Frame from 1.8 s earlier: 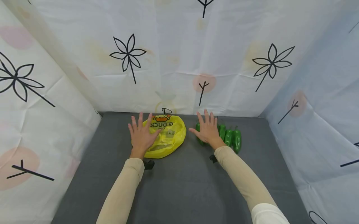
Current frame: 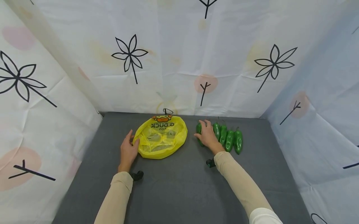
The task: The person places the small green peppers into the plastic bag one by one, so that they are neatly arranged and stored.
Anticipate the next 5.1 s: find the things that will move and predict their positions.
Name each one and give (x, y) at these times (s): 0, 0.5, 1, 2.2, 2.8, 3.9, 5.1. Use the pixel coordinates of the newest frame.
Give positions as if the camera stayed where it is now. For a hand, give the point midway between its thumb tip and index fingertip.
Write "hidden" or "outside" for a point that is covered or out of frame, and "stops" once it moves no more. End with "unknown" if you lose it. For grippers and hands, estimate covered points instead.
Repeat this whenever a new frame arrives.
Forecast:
small green pepper: (200, 134) (198, 133) (198, 134) (194, 128) (188, 123) (172, 120) (158, 130)
right hand: (197, 128) (196, 129) (196, 129) (192, 122) (186, 117) (171, 114) (156, 124)

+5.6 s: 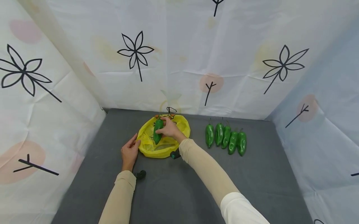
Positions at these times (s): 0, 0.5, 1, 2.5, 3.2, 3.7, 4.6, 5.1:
right hand: (157, 125) (156, 129) (155, 130) (158, 119) (160, 120) (164, 120) unknown

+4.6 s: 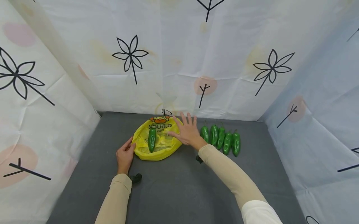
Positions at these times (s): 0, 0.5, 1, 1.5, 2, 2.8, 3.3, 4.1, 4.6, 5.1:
small green pepper: (205, 135) (205, 135) hidden hidden hidden (203, 137) (203, 137) (202, 132) (197, 129) (190, 127)

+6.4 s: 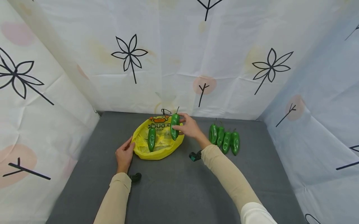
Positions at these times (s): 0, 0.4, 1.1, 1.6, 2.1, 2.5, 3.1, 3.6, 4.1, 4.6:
small green pepper: (175, 126) (171, 128) (166, 130) (162, 132) (159, 133) (158, 134) stops
right hand: (174, 120) (170, 122) (164, 125) (161, 126) (158, 127) (157, 129) (159, 130) (159, 130) (158, 126) (158, 124)

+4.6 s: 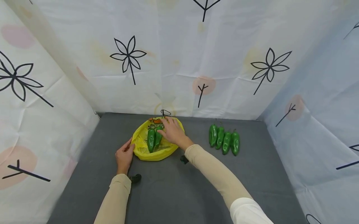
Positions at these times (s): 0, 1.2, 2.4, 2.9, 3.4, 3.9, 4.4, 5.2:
small green pepper: (213, 135) (213, 135) (213, 135) (213, 135) (213, 135) (213, 135) (213, 135) (205, 138)
right hand: (158, 125) (167, 125) unknown

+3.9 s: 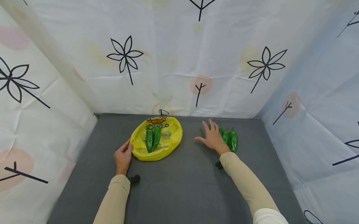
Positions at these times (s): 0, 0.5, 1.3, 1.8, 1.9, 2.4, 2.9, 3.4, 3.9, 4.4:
small green pepper: (210, 134) (210, 134) (203, 137) (201, 139) (200, 138) (199, 136) (196, 132) (193, 129) (189, 126) (183, 125)
right hand: (199, 130) (203, 129) (201, 131) (198, 133) (197, 133) (197, 130) (195, 125) (192, 122) (189, 119) (182, 118)

